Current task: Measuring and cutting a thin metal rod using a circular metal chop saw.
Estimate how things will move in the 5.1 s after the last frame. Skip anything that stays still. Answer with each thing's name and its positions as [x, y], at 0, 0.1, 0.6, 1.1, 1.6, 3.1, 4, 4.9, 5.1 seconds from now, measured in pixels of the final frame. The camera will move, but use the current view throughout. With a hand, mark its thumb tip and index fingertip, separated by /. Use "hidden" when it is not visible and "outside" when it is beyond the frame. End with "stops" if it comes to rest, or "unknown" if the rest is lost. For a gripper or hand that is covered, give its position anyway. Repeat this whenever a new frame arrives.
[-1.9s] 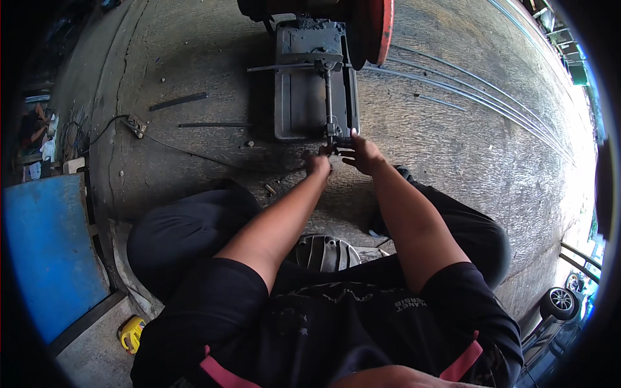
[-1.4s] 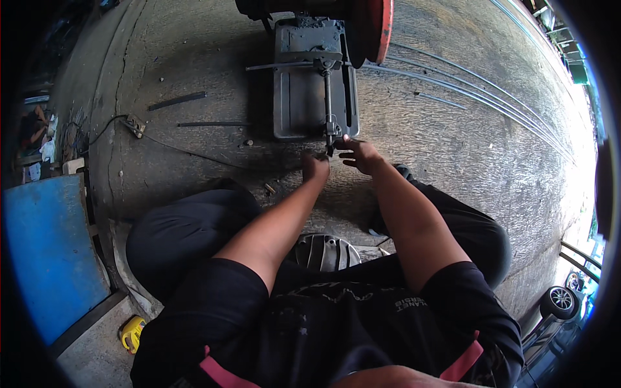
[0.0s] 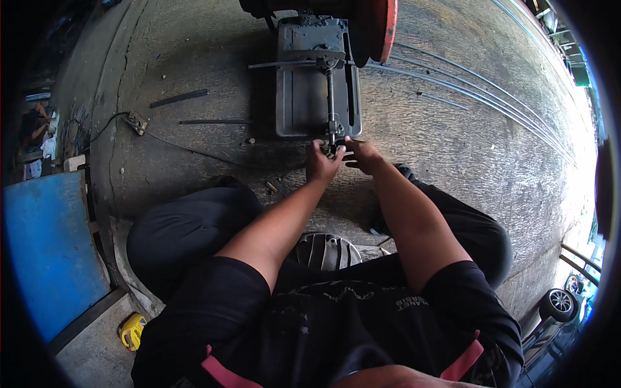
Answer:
short metal rod: [303, 62] [303, 62] [303, 62] [303, 62] [303, 62] [294, 64] [257, 66] [322, 37] [311, 45]
left hand: [341, 150]/[319, 138] [335, 144]/[326, 146] [329, 142]/[333, 151] [324, 145]/[325, 154] [326, 143]/[325, 153] [276, 61]/[277, 74] [224, 78]/[228, 67] [260, 43]/[266, 22] [256, 49]/[261, 30]
right hand: [345, 137]/[339, 146] [340, 139]/[336, 145] [334, 144]/[341, 151] [346, 138]/[346, 148] [357, 135]/[352, 147] [292, 66]/[294, 75] [271, 61]/[272, 69] [365, 37]/[360, 36] [357, 46]/[350, 44]

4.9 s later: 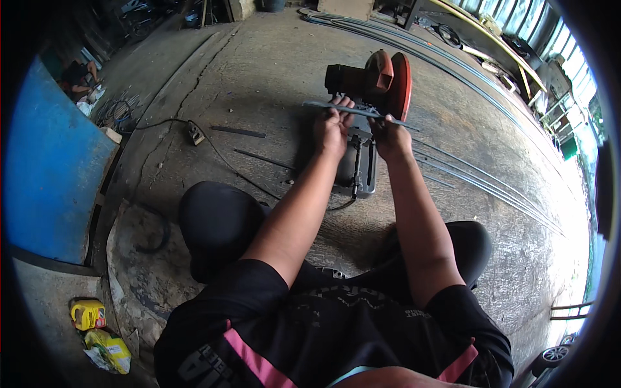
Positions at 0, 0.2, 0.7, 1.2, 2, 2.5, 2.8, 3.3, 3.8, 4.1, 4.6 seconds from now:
short metal rod: [363, 113] [359, 114] [356, 118] [366, 119] [395, 102] [404, 111] [405, 113] [397, 113] [376, 112] [376, 113] [403, 130]
left hand: [334, 107]/[338, 97] [334, 108]/[338, 100] [345, 100]/[342, 104] [342, 99]/[342, 101] [317, 99]/[332, 101] [310, 105]/[322, 104] [321, 119]/[327, 114] [360, 121]/[364, 111] [345, 109]/[348, 105] [350, 107]/[353, 104] [401, 109]/[393, 115]
right hand: [382, 120]/[379, 120] [377, 123]/[373, 122] [363, 133]/[367, 131] [367, 128]/[370, 124] [392, 109]/[386, 105] [408, 106]/[403, 103] [419, 108]/[412, 109] [405, 112]/[403, 112] [402, 115]/[395, 111] [404, 121]/[396, 117] [411, 139]/[408, 146]

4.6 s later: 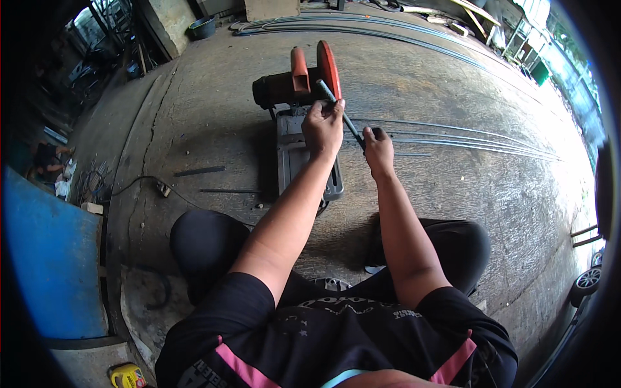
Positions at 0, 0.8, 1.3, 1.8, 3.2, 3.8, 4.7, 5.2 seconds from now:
short metal rod: [349, 123] [366, 134] [360, 146] [342, 172] [339, 178] [343, 175] [338, 178] [338, 178]
red chop saw: [303, 89] [303, 89] [303, 90] [306, 100] [305, 106] [306, 104] stops
left hand: [341, 100]/[335, 110] [315, 51]/[307, 50] [300, 53]/[298, 61] [300, 74]/[298, 82] [297, 71]/[294, 77] stops
right hand: [365, 127]/[365, 134] [364, 135]/[365, 135] [359, 142]/[356, 148] [341, 166]/[337, 174] [338, 176]/[337, 180] [343, 172]/[340, 174] [333, 176]/[337, 175] [337, 174]/[333, 177]

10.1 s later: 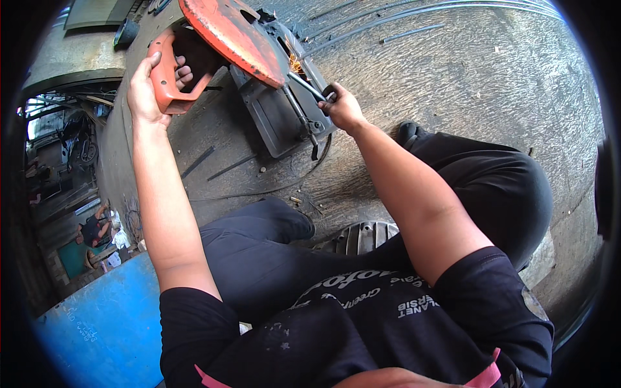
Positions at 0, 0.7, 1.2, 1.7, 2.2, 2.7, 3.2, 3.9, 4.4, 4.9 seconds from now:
short metal rod: [329, 103] [330, 101] [330, 101] [331, 100] [360, 70] [338, 45] [329, 36] [323, 45] stops
right hand: [319, 106]/[325, 97] [320, 103]/[324, 94] [322, 98]/[322, 97] [322, 98]/[322, 97] [339, 68]/[337, 67] [335, 46]/[332, 45] [325, 35]/[329, 36] [320, 45]/[322, 45] [318, 46]/[321, 45] [323, 47]/[327, 48]

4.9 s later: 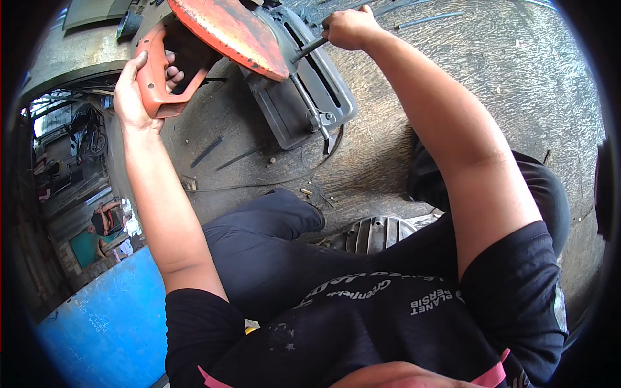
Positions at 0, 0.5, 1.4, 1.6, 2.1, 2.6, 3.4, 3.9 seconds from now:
short metal rod: [337, 34] [338, 34] [358, 51] [357, 73] [345, 92] [343, 96] [340, 98] [345, 93]
right hand: [333, 34]/[337, 34] [330, 34]/[333, 33] [345, 44]/[347, 55] [339, 62]/[340, 70] [330, 87]/[335, 85] [327, 88]/[329, 90] [325, 84]/[322, 93] [323, 88]/[331, 86]

